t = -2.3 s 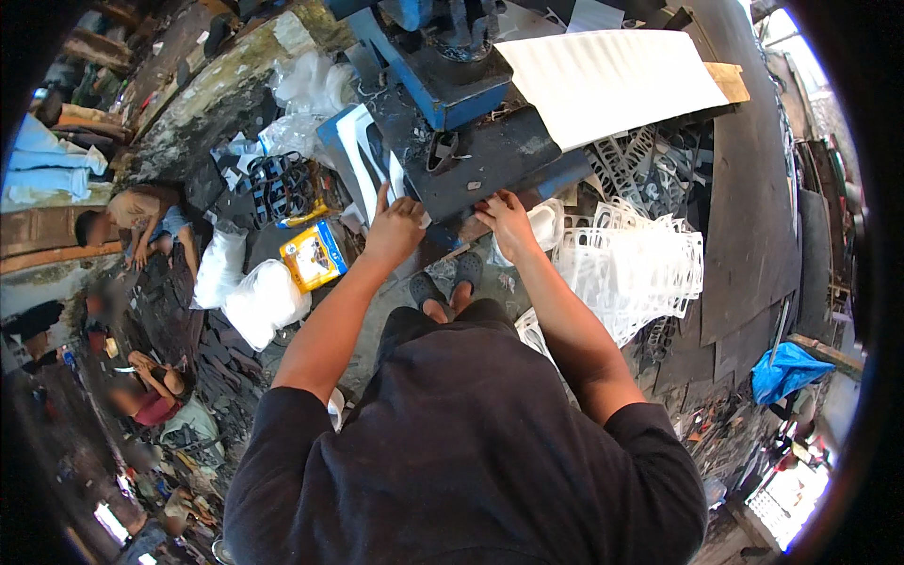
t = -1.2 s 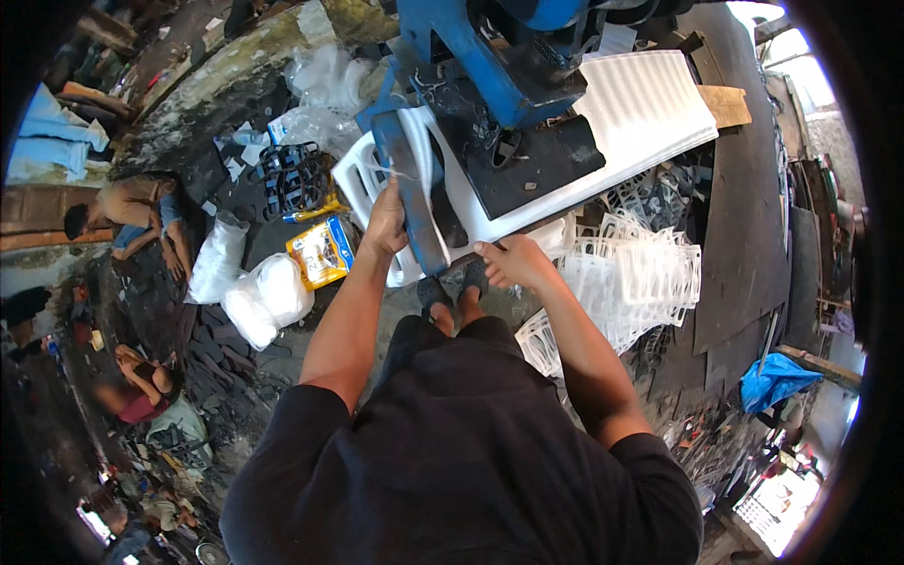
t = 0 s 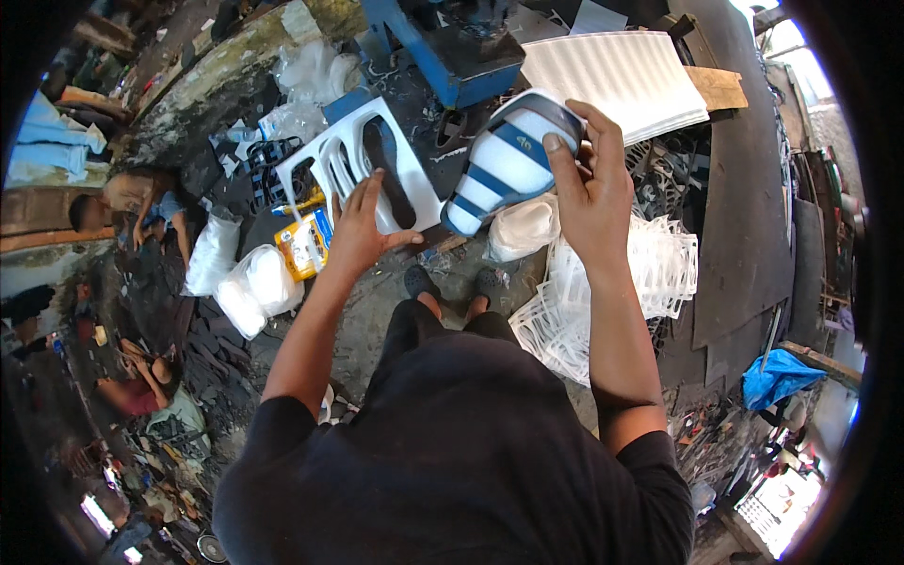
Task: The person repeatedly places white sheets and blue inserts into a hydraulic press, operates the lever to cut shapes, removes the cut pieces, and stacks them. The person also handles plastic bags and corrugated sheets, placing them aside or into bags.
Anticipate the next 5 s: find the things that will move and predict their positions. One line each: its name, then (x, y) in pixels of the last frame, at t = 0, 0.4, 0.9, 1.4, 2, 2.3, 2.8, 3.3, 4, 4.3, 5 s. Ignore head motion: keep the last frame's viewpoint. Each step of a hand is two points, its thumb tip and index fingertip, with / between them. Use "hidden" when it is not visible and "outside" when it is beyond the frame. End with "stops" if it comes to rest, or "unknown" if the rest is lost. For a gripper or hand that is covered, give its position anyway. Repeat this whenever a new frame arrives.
stack of long white foam sheets: (593, 85) (613, 106) (613, 106) (613, 106) (613, 106) (575, 96) (585, 97) (582, 95) (595, 123) (591, 127) (587, 98)
blue sole-shaped cutting die: (508, 162) (590, 182) (564, 219) (532, 229) (592, 220) (613, 209) (435, 177) (377, 154) (385, 164) (399, 169) (395, 173)
bunch of white foam sole cutouts: (510, 160) (586, 160) (573, 207) (526, 232) stops
left hand: (423, 245)/(381, 172) (577, 221)/(564, 158) (556, 252)/(545, 205) (531, 264)/(511, 217) (584, 289)/(572, 232) (395, 174)/(387, 167) (405, 180)/(409, 179) (388, 191)/(394, 184) (387, 191)/(393, 183) (382, 191)/(390, 183) (368, 203)/(380, 182)
right hand: (550, 139)/(575, 107) (588, 178)/(598, 154) (593, 212)/(600, 200) (540, 222)/(547, 210) (616, 231)/(587, 215) (634, 227)/(623, 198) (452, 258)/(476, 186) (387, 211)/(401, 172) (403, 226)/(421, 193) (567, 172)/(572, 180) (579, 145)/(578, 163)

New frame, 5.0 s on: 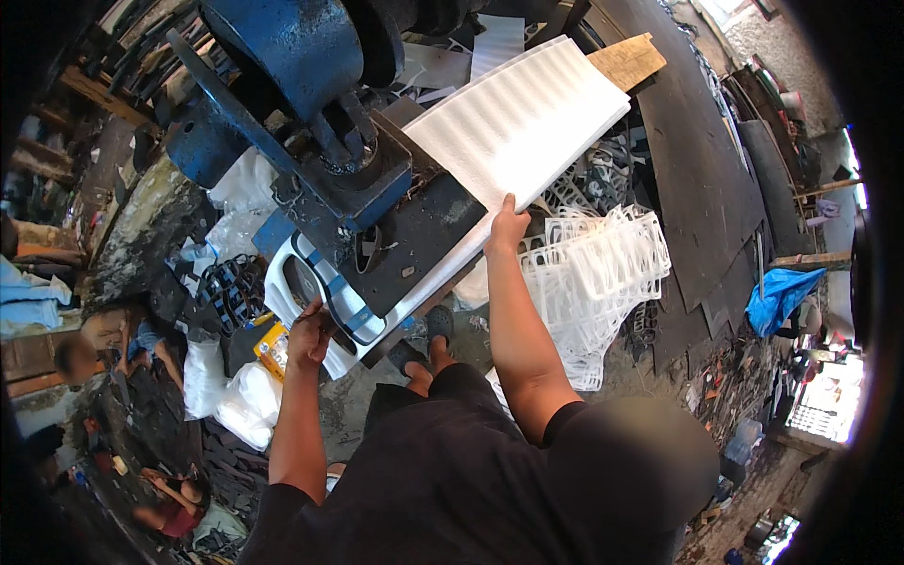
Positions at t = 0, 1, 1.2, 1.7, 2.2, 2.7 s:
stack of long white foam sheets: (501, 141) (518, 139) (518, 136) (529, 137) (519, 133) (506, 132)
blue sole-shaped cutting die: (336, 290) (367, 289) (367, 289) (360, 276) (369, 286) (358, 297)
left hand: (324, 317)/(328, 292) (319, 219)/(321, 208) (323, 219)/(321, 209) (325, 213)/(324, 202) (320, 211)/(324, 201) (300, 211)/(298, 202)
right hand: (508, 191)/(512, 206) (414, 307)/(408, 292) (417, 301)/(413, 291) (429, 288)/(420, 285) (405, 312)/(423, 285) (411, 306)/(427, 279)

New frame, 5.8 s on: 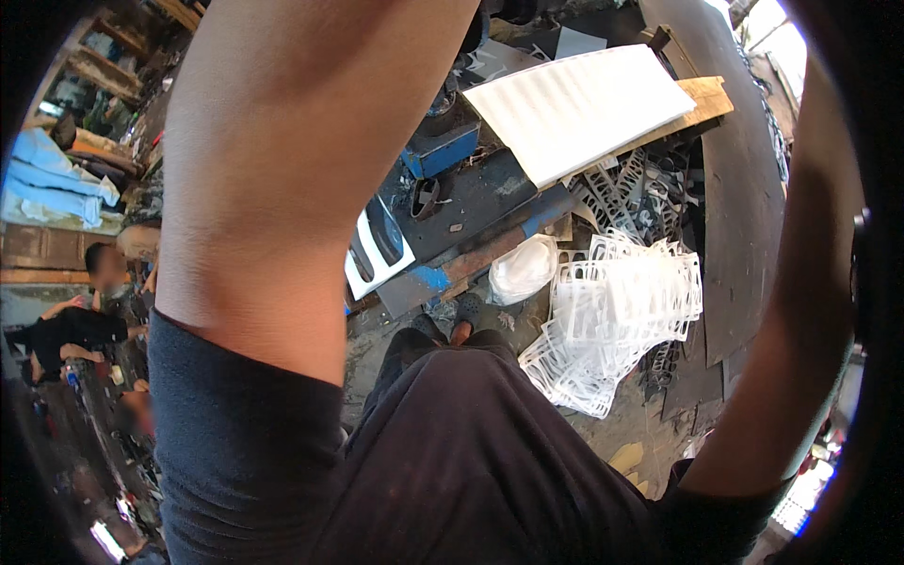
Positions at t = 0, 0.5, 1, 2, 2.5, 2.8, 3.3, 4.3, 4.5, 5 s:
stack of long white foam sheets: (572, 113) (572, 113) (551, 144) (564, 134) (565, 152) (565, 152) (565, 152) (565, 152) (565, 152) (558, 141)
blue sole-shaped cutting die: hidden hidden (415, 249) (264, 235) (406, 240) (463, 251) (523, 285) (509, 294) (547, 289) (541, 295)
bunch of white foam sole cutouts: hidden hidden (420, 252) (290, 230) (405, 213) (473, 225) (548, 269) (518, 282) stops
left hand: outside (425, 276)/(393, 246) (409, 321)/(394, 286) (287, 275)/(287, 248) (414, 285)/(365, 235) (479, 285)/(437, 222) (540, 293)/(521, 253) (523, 311)/(488, 282) (526, 328)/(508, 293) (444, 268)/(428, 254)

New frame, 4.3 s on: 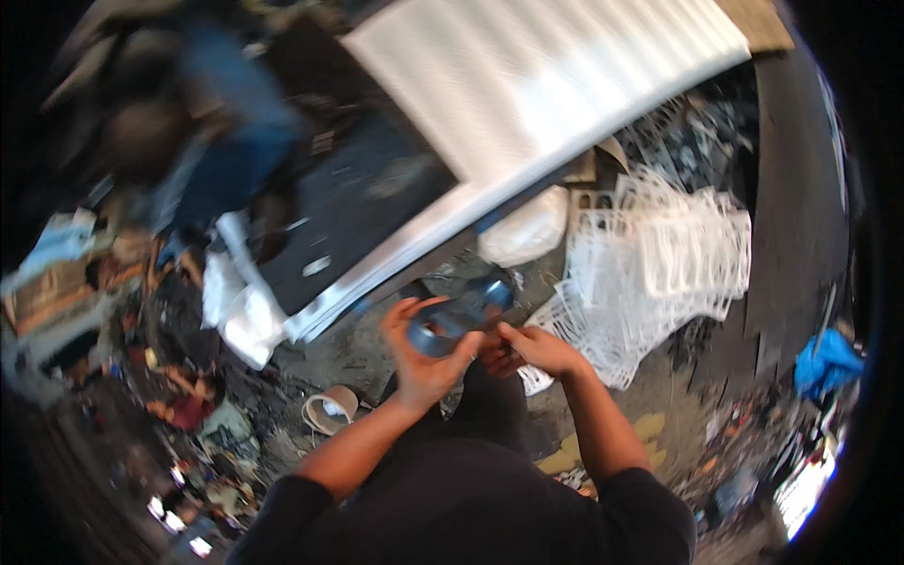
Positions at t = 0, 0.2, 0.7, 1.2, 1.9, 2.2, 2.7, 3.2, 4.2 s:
stack of long white foam sheets: (508, 99) (508, 99) (530, 48) (557, 76) (571, 58) (560, 70) (522, 82) (517, 76) (566, 50)
blue sole-shaped cutting die: (459, 316) (518, 313) (473, 370) (427, 386) (384, 375) (354, 376) (275, 215) (283, 204) hidden
left hand: (478, 345)/(423, 303) (458, 400)/(426, 351) (373, 269)/(356, 245) (338, 257)/(336, 241) (329, 191)/(335, 191) (310, 210)/(313, 206) (284, 235)/(292, 225) (287, 229)/(295, 227) (300, 200)/(311, 194)
right hand: (504, 318)/(496, 335) (550, 326)/(529, 284) (445, 425)/(472, 356) (397, 425)/(415, 383) (337, 417)/(361, 362) (307, 427)/(330, 369) (281, 277)/(273, 242) (288, 262)/(274, 232) (529, 161)/(509, 156)

